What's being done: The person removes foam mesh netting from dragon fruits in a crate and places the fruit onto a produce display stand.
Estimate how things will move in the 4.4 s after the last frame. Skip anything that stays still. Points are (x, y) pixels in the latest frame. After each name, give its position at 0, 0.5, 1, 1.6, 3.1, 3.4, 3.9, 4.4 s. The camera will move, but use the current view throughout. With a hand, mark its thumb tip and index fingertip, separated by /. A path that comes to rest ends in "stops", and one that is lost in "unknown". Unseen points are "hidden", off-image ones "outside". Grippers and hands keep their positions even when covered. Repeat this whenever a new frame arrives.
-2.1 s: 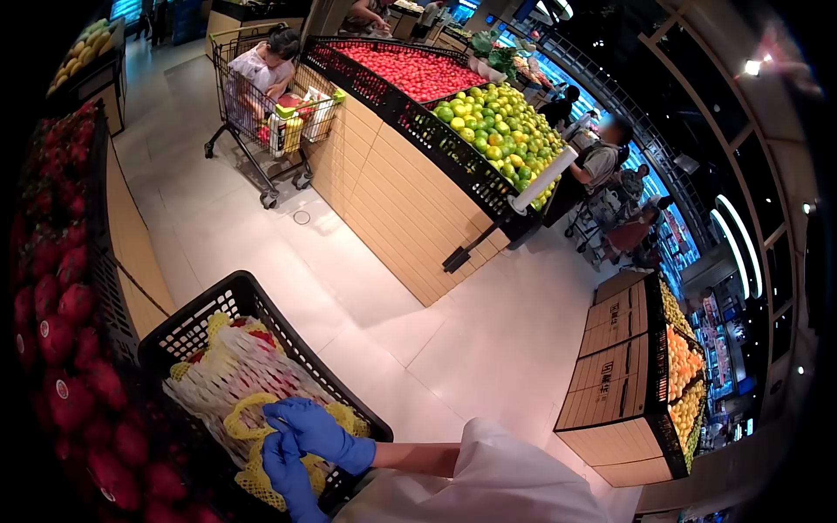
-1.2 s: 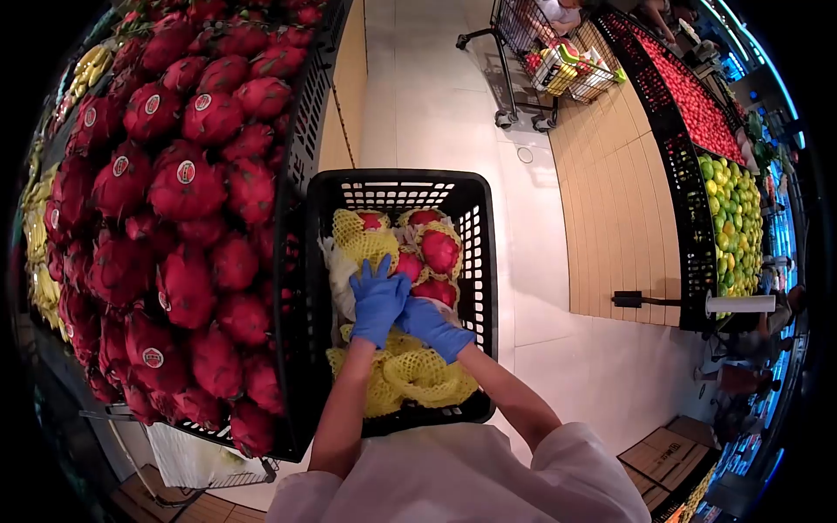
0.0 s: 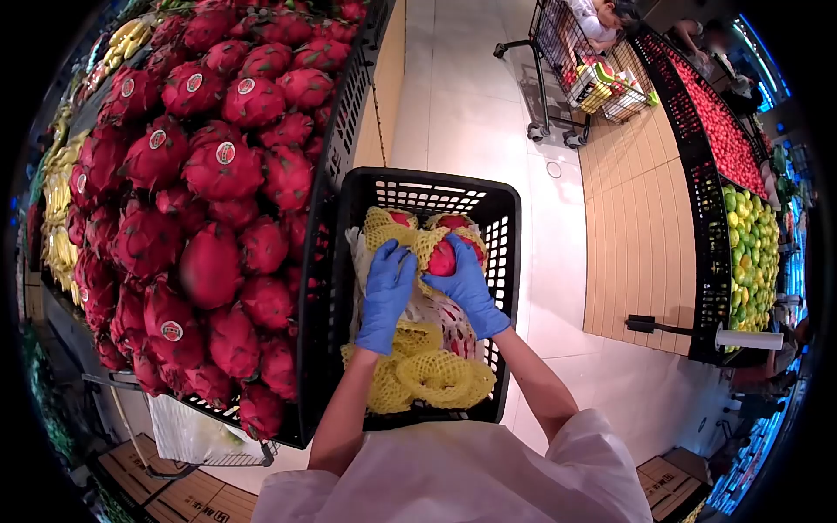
red dragon fruit: (441, 258) (433, 286) (500, 287) (475, 348) (480, 345) (339, 134) (229, 81) (451, 144)
yellow foam net sleeve: (426, 243) (411, 279) (435, 293) hidden hidden hidden hidden hidden
yellow foam net sleeve: (388, 234) (413, 223) stops
yellow foam net sleeve: hidden hidden hidden hidden (452, 362) (386, 250) (276, 145) (327, 270)
left hand: (415, 264)/(402, 246) (394, 264)/(392, 264) (398, 275)/(385, 258) (432, 327)/(444, 305) (408, 359)/(426, 333) (391, 371)/(401, 345) (336, 343)/(283, 289) (418, 316)/(412, 291)
right hand: (424, 277)/(450, 236) (422, 308)/(448, 260) (534, 291)/(512, 263) (487, 374)/(475, 309) (490, 369)/(488, 298) (310, 153)/(344, 65) (200, 57)/(223, 66) (470, 106)/(444, 95)

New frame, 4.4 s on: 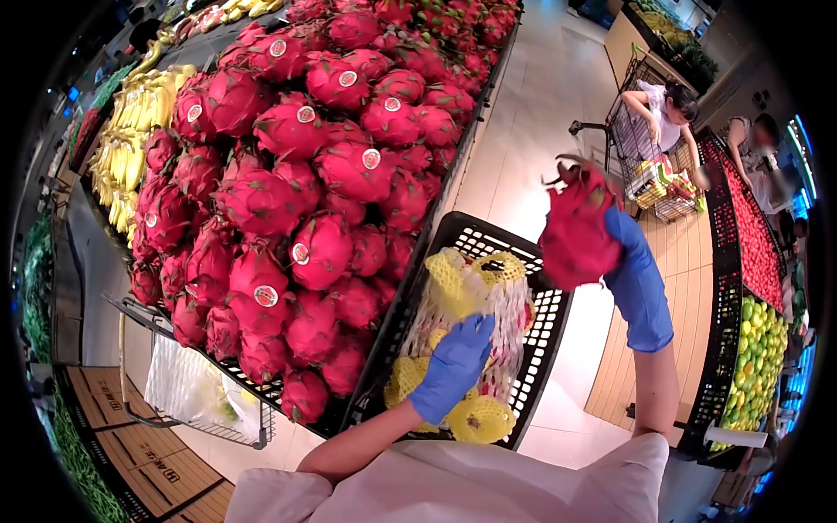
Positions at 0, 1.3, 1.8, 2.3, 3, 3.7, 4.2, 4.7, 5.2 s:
red dragon fruit: (579, 230) (391, 49) hidden hidden hidden hidden hidden hidden hidden
white foam mesh sheet: (490, 320) (490, 320) (481, 318) (464, 384) stops
yellow foam net sleeve: (480, 418) (480, 418) (480, 418) (462, 430) (498, 300) (534, 303) stops
yellow foam net sleeve: hidden hidden hidden hidden (480, 421) (480, 421) (473, 414) (471, 366) (503, 375)
yellow foam net sleeve: hidden hidden hidden hidden (376, 431) (428, 366) (430, 360) stops
left hand: (488, 349)/(491, 327) (427, 326)/(434, 306) (435, 377)/(439, 364) (390, 445)/(390, 433) (379, 475)/(377, 461) (441, 405)/(453, 391) (445, 392)/(445, 388) (433, 398)/(437, 383) (439, 391)/(444, 385)
right hand: (609, 216)/(580, 193) (366, 26)/(370, 30) (530, 321)/(528, 319) (467, 437)/(474, 405) (520, 315)/(524, 301) (492, 323)/(496, 297) (475, 429)/(473, 400) (463, 361)/(477, 337) (471, 410)/(474, 395)

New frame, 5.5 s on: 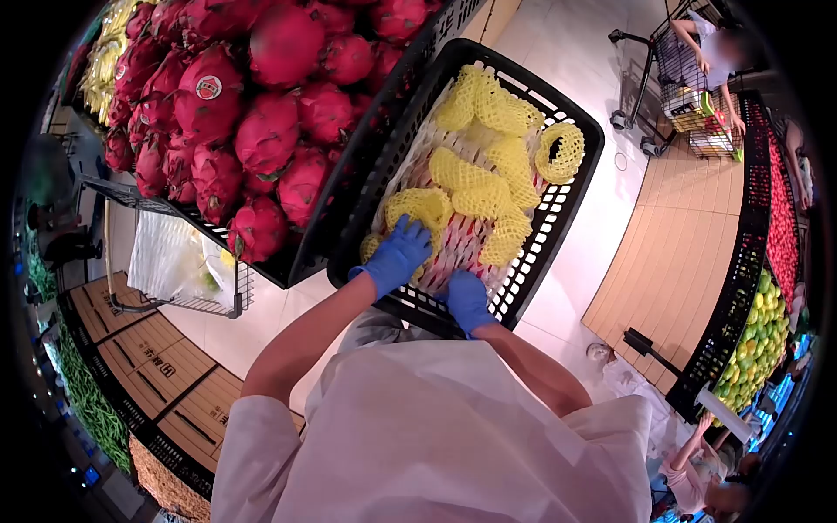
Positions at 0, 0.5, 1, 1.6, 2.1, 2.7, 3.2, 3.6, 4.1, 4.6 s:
red dragon fruit: hidden hidden hidden hidden (416, 222) (407, 216) (400, 211) (377, 231) (382, 235) (415, 234)
white foam mesh sheet: (459, 242) (462, 241) (452, 242) (470, 158) (493, 119) (463, 146) (473, 135) (481, 142) stops
yellow foam net sleeve: (417, 212) (410, 187) (411, 179) (440, 134) (449, 105) (449, 105) hidden hidden hidden hidden
yellow foam net sleeve: hidden hidden hidden hidden hidden hidden (412, 210) (396, 227) (373, 251) (392, 223)
left hand: (414, 258)/(427, 246) (423, 248)/(436, 229) (424, 254)/(431, 227) (447, 204)/(467, 173) (473, 148)/(480, 119) (417, 208)/(417, 190) (408, 230)/(410, 216) (370, 261)/(380, 244) (375, 264)/(380, 255) (389, 239)/(374, 224)
right hand: (445, 287)/(452, 284) (437, 273)/(456, 270) (449, 244)/(454, 251) (487, 118)/(478, 123) (485, 149)/(488, 118) (473, 130)/(481, 113) (505, 134)/(502, 141) (386, 245)/(382, 206) (397, 250)/(381, 212) (407, 265)/(416, 201)

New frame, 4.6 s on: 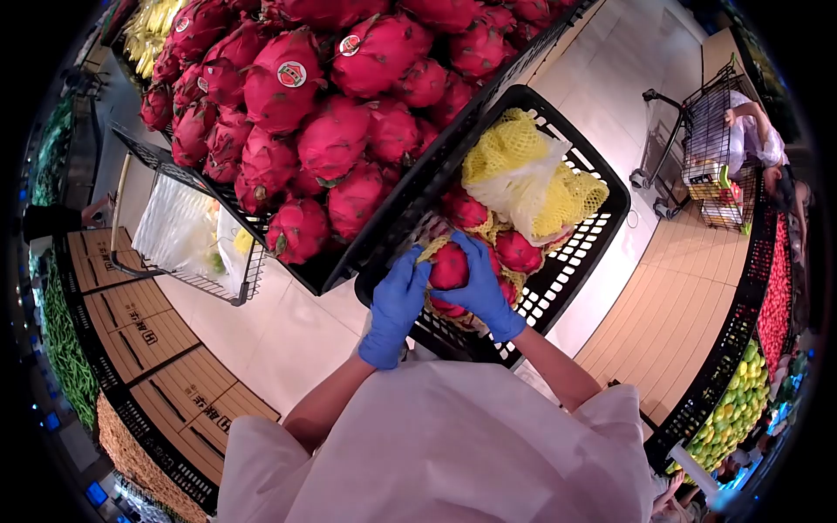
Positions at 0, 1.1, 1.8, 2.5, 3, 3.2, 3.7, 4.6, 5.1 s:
red dragon fruit: (449, 265) (567, 265) (527, 280) (505, 284) (506, 292) (509, 287) (594, 200) outside hidden
yellow foam net sleeve: (430, 251) (417, 267) (416, 253) stops
left hand: (428, 267)/(414, 249) (392, 270)/(408, 243) (476, 286)/(470, 277) (442, 292)/(445, 297) (461, 314)/(458, 322) (465, 315)/(457, 317) (341, 319)/(366, 318) (144, 160)/(157, 158) (118, 166)/(127, 164)
right hand: (436, 293)/(457, 235) (602, 276)/(569, 243) (579, 288)/(535, 256) (551, 291)/(516, 260) (553, 294)/(515, 263) (552, 288)/(520, 258) (631, 210)/(601, 170) outside unknown

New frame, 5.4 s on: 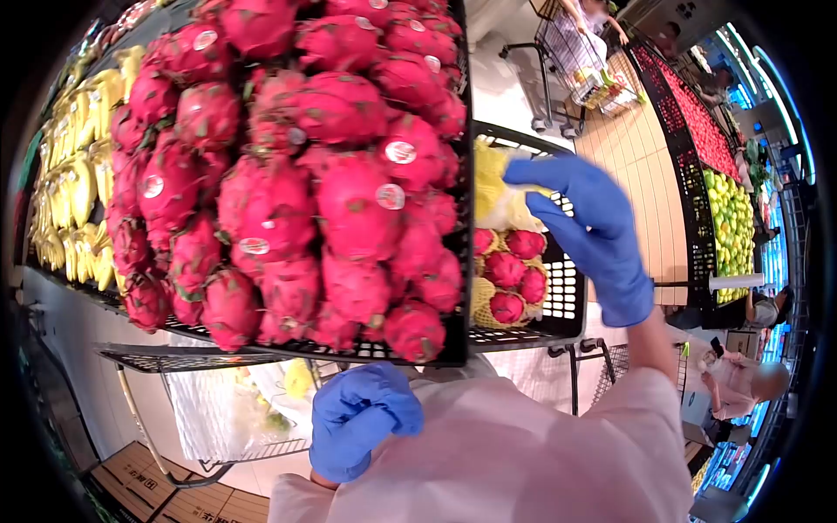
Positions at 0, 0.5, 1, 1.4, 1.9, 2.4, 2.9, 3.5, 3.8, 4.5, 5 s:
red dragon fruit: (506, 307) (498, 302) (490, 305) (501, 296) (510, 294) (571, 254) (583, 251) (424, 84) hidden (174, 4) (161, 22)
yellow foam net sleeve: (488, 314) (496, 313) (499, 312) (501, 312) (495, 312) (474, 287) (508, 297) hidden hidden hidden hidden
left hand: (393, 413)/(398, 402) (534, 297)/(536, 302) (501, 306)/(482, 301) (491, 293)/(481, 293) (472, 288)/(476, 281) (489, 305)/(482, 285) (517, 317)/(528, 290) (394, 381)/(401, 330) (215, 358)/(216, 315) (131, 281)/(141, 252) (127, 281)/(136, 252)
right hand: (528, 205)/(522, 177) (497, 318)/(492, 288) (494, 318)/(487, 293) (500, 309)/(500, 276) (518, 283)/(507, 273) (599, 242)/(574, 235) (610, 239)/(583, 230) (516, 36)/(441, 31) unknown

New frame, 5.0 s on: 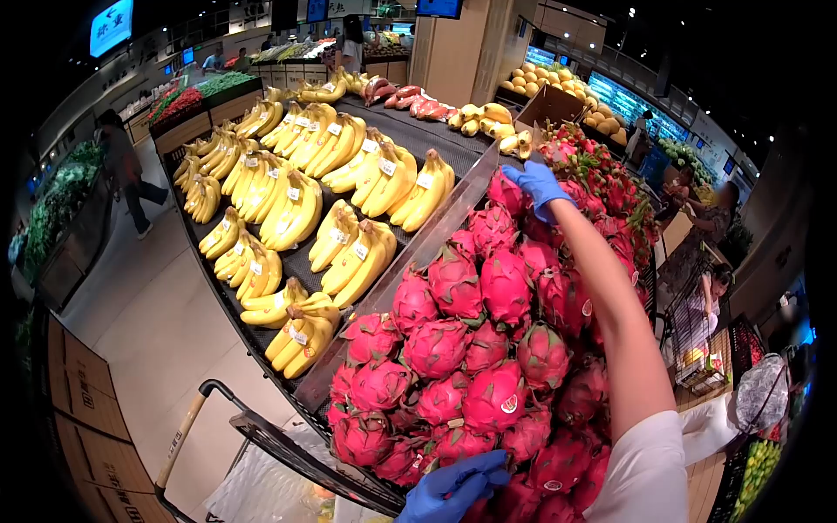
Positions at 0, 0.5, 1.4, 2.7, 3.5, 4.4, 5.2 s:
red dragon fruit: hidden hidden (586, 514) outside outside (693, 489) (624, 377)
yellow foam net sleeve: hidden hidden (576, 521) (594, 521) outside outside hidden
left hand: (482, 475)/(494, 454) outside/(583, 517) outside outside (582, 521)/(580, 518) outside (633, 384)/(594, 310)
right hand: (502, 169)/(523, 176) (693, 429)/(686, 416) (580, 518)/(595, 499) outside/(630, 515) outside/(629, 520) (713, 488)/(702, 473) (679, 462)/(660, 454)

